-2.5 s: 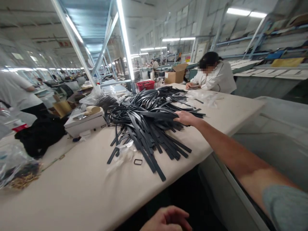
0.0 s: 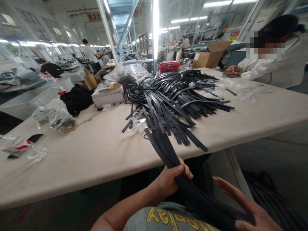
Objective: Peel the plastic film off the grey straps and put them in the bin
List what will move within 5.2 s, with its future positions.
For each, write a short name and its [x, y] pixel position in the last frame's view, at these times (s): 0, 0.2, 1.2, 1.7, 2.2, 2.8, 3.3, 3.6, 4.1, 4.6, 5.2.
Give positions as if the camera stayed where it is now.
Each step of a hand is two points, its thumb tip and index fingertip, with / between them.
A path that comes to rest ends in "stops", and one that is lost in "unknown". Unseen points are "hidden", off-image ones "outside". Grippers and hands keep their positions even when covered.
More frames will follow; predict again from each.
bundle of dark grey straps: [179, 176] [174, 174] [155, 171] [180, 156] [185, 152] [160, 145] [160, 145] [160, 146] [203, 180] [202, 177] [196, 180]
clear plastic film sleeve: hidden hidden hidden [138, 130] [133, 117] [143, 138] [153, 162] [154, 162] [157, 145] [159, 144] [150, 141]
left hand: [183, 167]/[183, 168] [185, 179]/[186, 178] [146, 169]/[153, 173] [143, 134]/[143, 131] [135, 110]/[137, 110] [149, 165]/[154, 163] [147, 162]/[150, 163] [157, 162]/[160, 166] [162, 150]/[162, 154] [167, 152]/[166, 154] [163, 155]/[165, 156]

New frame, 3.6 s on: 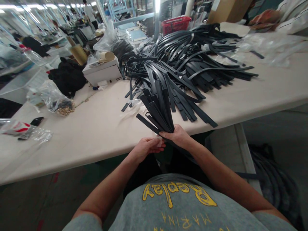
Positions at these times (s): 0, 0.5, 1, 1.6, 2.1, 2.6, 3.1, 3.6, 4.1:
bundle of dark grey straps: [165, 123] [212, 155] [210, 152] [203, 155] [198, 149] [172, 173] [149, 174] [150, 166] [144, 161]
clear plastic film sleeve: [158, 139] [161, 122] [163, 121] [152, 118] [156, 118] [122, 136] [76, 160] [100, 162] [90, 161]
left hand: [161, 139]/[164, 143] [166, 127]/[166, 131] [172, 128]/[171, 131] [168, 132]/[170, 133] [177, 142]/[180, 143] unknown
right hand: [159, 133]/[160, 135] [199, 163]/[200, 170] [198, 161]/[198, 167] [192, 161]/[194, 168] [189, 157]/[191, 164] [177, 177]/[178, 178] [167, 176]/[167, 179] [153, 172]/[156, 174] [151, 168]/[154, 170]

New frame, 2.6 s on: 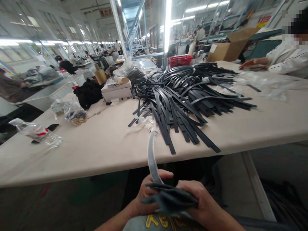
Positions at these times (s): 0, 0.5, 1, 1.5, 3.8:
bundle of dark grey straps: [172, 198] [148, 195] [150, 187] [144, 180] [160, 180]
clear plastic film sleeve: [127, 150] [83, 169] [101, 175] [93, 172] hidden
right hand: [177, 203]/[178, 204] [167, 201]/[166, 205] [153, 194]/[155, 198] [150, 189]/[153, 193] [151, 184]/[149, 184]

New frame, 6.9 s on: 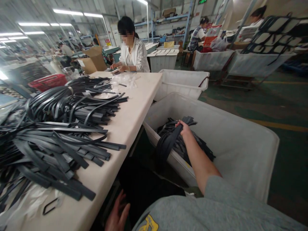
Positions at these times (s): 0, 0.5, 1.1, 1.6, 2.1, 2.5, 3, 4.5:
bundle of dark grey straps: [173, 136] [182, 144] [154, 142] [109, 196] [96, 205] [101, 185] [102, 182] [111, 183]
clear plastic film sleeve: hidden hidden hidden hidden outside outside outside [60, 230]
left hand: [126, 203]/[123, 192] [129, 210]/[128, 196] [129, 208]/[130, 195] [93, 220]/[103, 219] outside outside outside outside
right hand: [184, 119]/[182, 119] [195, 128]/[192, 128] [151, 146]/[149, 148] [114, 217]/[126, 215] outside/[107, 227] [97, 206]/[109, 208] [97, 204]/[103, 207] [107, 204]/[113, 198]

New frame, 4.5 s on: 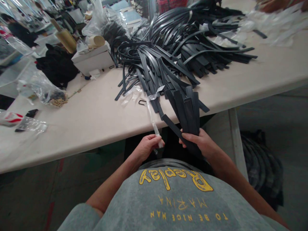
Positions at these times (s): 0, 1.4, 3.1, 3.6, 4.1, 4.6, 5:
bundle of dark grey straps: [189, 125] [212, 142] [192, 135] [184, 132] [176, 128] [181, 127] [173, 132]
clear plastic film sleeve: [153, 119] [160, 117] [154, 119] [150, 110] [146, 100] [149, 107] [142, 109]
left hand: [162, 137]/[163, 142] [170, 132]/[169, 133] [170, 128]/[168, 132] unknown
right hand: [181, 134]/[180, 134] [200, 151]/[198, 151] [187, 144]/[188, 150] unknown

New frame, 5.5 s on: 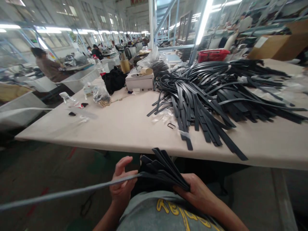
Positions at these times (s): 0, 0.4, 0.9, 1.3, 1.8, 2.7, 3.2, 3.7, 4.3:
bundle of dark grey straps: [166, 173] [163, 171] [157, 166] [166, 161] [173, 160] [171, 187] [174, 172] [186, 166] [215, 147]
clear plastic film sleeve: [53, 196] [110, 157] [139, 164] [150, 160] [155, 158] [158, 162] [142, 173] [131, 181] [180, 174]
left hand: [137, 173]/[136, 172] [136, 171]/[135, 174] [149, 171]/[148, 172] [159, 166]/[158, 167] [164, 165]/[163, 166] [169, 175]/[164, 174] [169, 176]/[170, 173] [104, 164]/[106, 157] [182, 168]/[185, 170]
right hand: [176, 187]/[180, 193] [170, 185]/[178, 192] [163, 182]/[170, 188] [168, 176]/[173, 183] [176, 178]/[180, 185] [177, 188]/[172, 182] [176, 181]/[177, 183] [183, 185]/[181, 189] [204, 156]/[201, 158]

